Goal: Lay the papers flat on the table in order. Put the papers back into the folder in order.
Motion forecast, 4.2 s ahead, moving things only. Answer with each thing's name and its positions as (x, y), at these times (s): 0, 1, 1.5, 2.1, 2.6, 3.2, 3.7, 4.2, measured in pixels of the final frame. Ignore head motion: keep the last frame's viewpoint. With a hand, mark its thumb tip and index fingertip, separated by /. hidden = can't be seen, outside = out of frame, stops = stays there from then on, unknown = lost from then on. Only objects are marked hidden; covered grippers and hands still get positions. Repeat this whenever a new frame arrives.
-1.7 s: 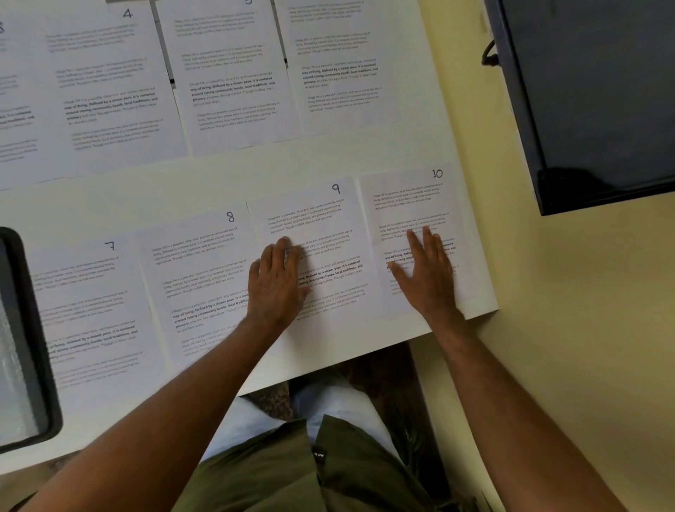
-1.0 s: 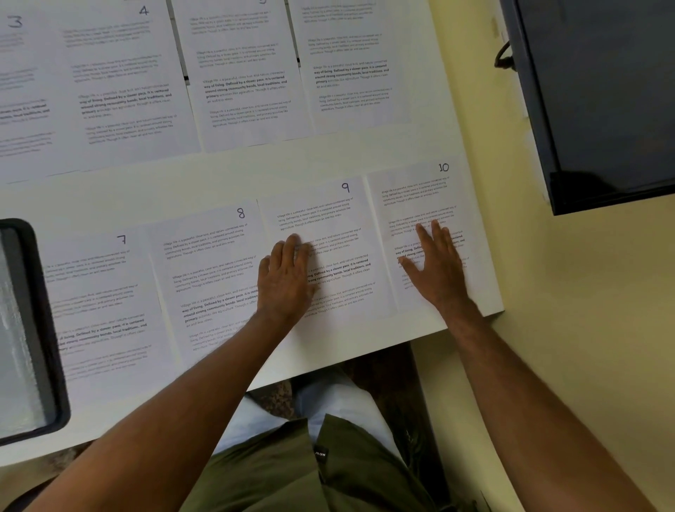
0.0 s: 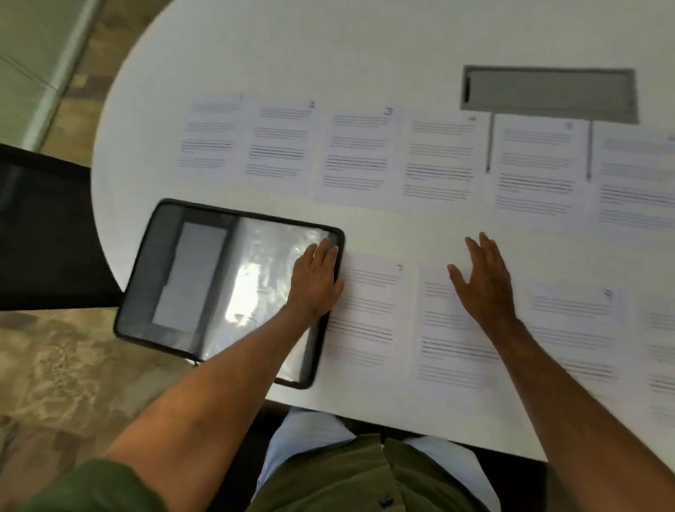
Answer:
printed paper sheet numbered 1: (209, 137) (209, 137) (209, 137) (207, 129) (218, 132) (269, 225) (274, 290) (282, 294)
left hand: (339, 290)/(328, 257) (192, 162)/(170, 153) (200, 156)/(168, 147) (200, 156)/(168, 148) (181, 142)/(179, 150) (225, 232)/(235, 225) (219, 294)/(230, 287) (227, 287)/(240, 284)
right hand: (453, 269)/(471, 244) (235, 145)/(246, 118) (219, 126)/(243, 90) (211, 115)/(241, 105) (224, 117)/(227, 114) (295, 215)/(300, 220) (299, 290)/(304, 287) (290, 293)/(303, 285)

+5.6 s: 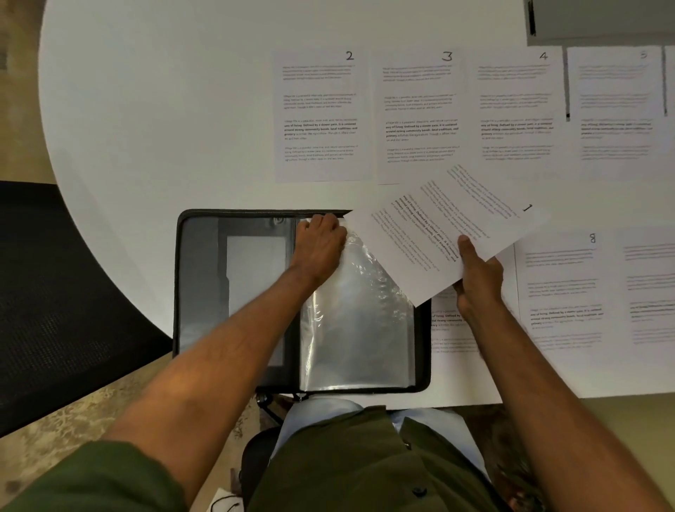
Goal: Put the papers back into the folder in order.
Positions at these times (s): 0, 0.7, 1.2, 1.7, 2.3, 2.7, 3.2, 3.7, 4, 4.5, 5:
printed paper sheet numbered 1: (443, 224) (444, 215) (466, 187) (452, 145) (404, 144) (380, 158) (380, 164) (373, 160) (378, 157) stops
left hand: (333, 248)/(334, 245) (327, 253)/(331, 247) (340, 244)/(347, 226) (354, 225)/(354, 227) (353, 222)/(356, 223) (355, 221)/(356, 220) (338, 221)/(334, 221) (315, 217)/(311, 209) (302, 206)/(304, 202) (309, 209)/(308, 211) (310, 211)/(308, 212)
right hand: (460, 237)/(465, 235) (457, 228)/(462, 224) (457, 218)/(467, 212) (437, 179)/(442, 178) (404, 182)/(407, 169) (396, 185)/(397, 171) (395, 188)/(394, 172) (391, 185)/(388, 171) (395, 182)/(393, 168) stops

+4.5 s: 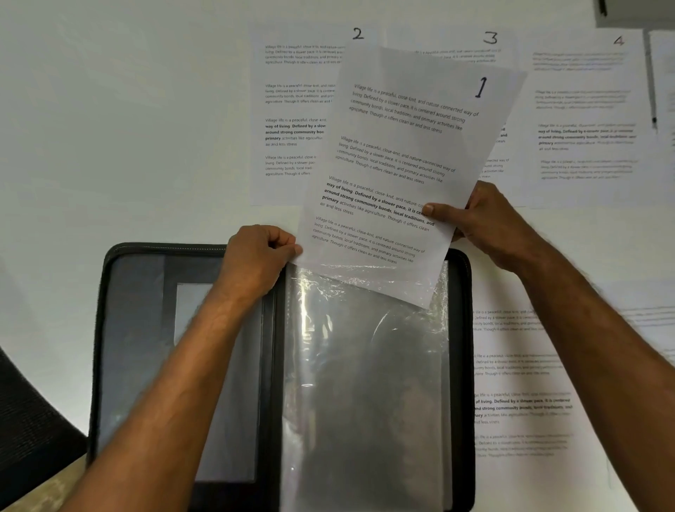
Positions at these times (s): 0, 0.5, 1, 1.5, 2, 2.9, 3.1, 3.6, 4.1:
printed paper sheet numbered 1: (403, 174) (404, 174) (388, 189) (382, 192) (364, 232) (367, 267) (365, 279) (367, 298) (365, 316)
left hand: (298, 246)/(297, 249) (300, 248)/(297, 250) (297, 235)/(294, 243) (299, 235)/(295, 243) (300, 240)/(285, 255) (303, 239)/(292, 254) (301, 231)/(292, 250) (306, 229)/(295, 245) (310, 240)/(290, 258)
right hand: (428, 206)/(425, 186) (428, 206)/(424, 186) (419, 225)/(410, 204) (415, 225)/(405, 201) (412, 210)/(405, 203) (402, 223)/(393, 210) (399, 236)/(390, 215) (397, 230)/(393, 219) (392, 223)/(387, 224)

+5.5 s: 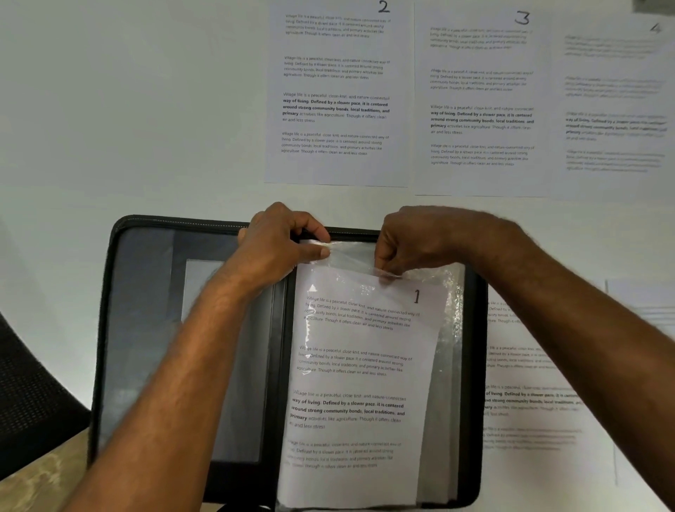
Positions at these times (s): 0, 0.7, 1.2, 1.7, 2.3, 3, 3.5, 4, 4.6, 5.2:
printed paper sheet numbered 1: (359, 385) (372, 375) (368, 371) (368, 371) (303, 406) (219, 366) (223, 358) stops
clear plastic folder sleeve: (367, 380) (374, 370) (373, 372) (377, 378) (306, 421) (216, 362) (221, 350) stops
left hand: (332, 251)/(329, 240) (331, 241)/(327, 237) (333, 294)/(309, 254) (353, 372)/(329, 332) (232, 337)/(271, 329) (135, 320)/(123, 312) (268, 327)/(248, 280) (299, 224)/(280, 179) (306, 159)/(256, 122) (278, 102)/(279, 120)
right hand: (380, 280)/(378, 281) (393, 281)/(404, 270) (415, 262)/(432, 229) (424, 381)/(432, 353) (321, 403)/(272, 388) (216, 414)/(205, 386) (312, 353)/(298, 330) (384, 247)/(384, 213) (334, 170)/(380, 132) (363, 158)/(385, 128)

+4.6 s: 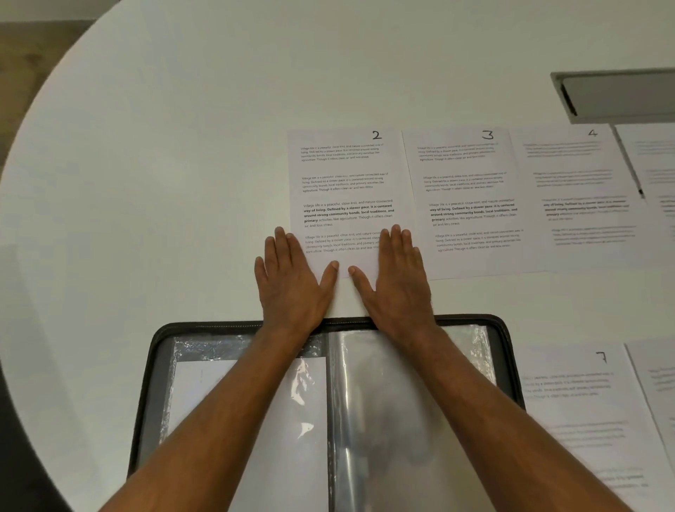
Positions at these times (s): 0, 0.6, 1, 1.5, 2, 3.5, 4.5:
printed paper sheet numbered 2: (347, 201) (350, 194) (351, 188) (340, 219) (389, 230) (448, 296) (461, 291)
left hand: (331, 259)/(285, 232) (308, 219)/(305, 229) (336, 210)/(347, 231) (312, 252)/(306, 230) (357, 298)/(355, 275) (317, 311)/(330, 315) (332, 310)/(333, 312)
right hand: (356, 266)/(391, 231) (381, 255)/(395, 227) (387, 252)/(392, 229) (403, 258)/(404, 234) (456, 271)/(451, 261) (480, 318)/(482, 308) (489, 317)/(497, 302)

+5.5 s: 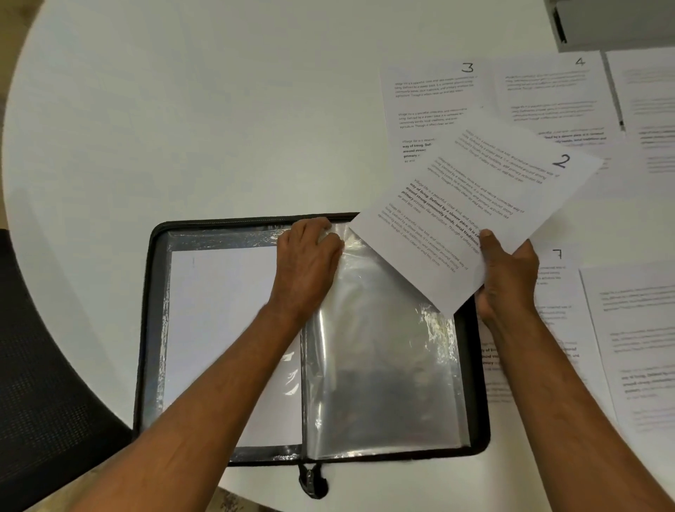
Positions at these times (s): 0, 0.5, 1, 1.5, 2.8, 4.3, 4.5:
printed paper sheet numbered 2: (469, 209) (475, 181) (485, 135) (462, 107) (393, 153) (388, 165) (389, 168)
left hand: (333, 251)/(333, 247) (332, 248)/(336, 244) (359, 237)/(357, 226) (355, 230)/(360, 238) (307, 216)/(310, 222) (324, 198)/(317, 209) (324, 202)/(315, 211)
right hand: (482, 231)/(496, 218) (485, 214)/(485, 212) (474, 179)/(484, 170) (447, 159)/(461, 148) (415, 183)/(414, 167) (413, 193)/(407, 179) (414, 186)/(410, 173)

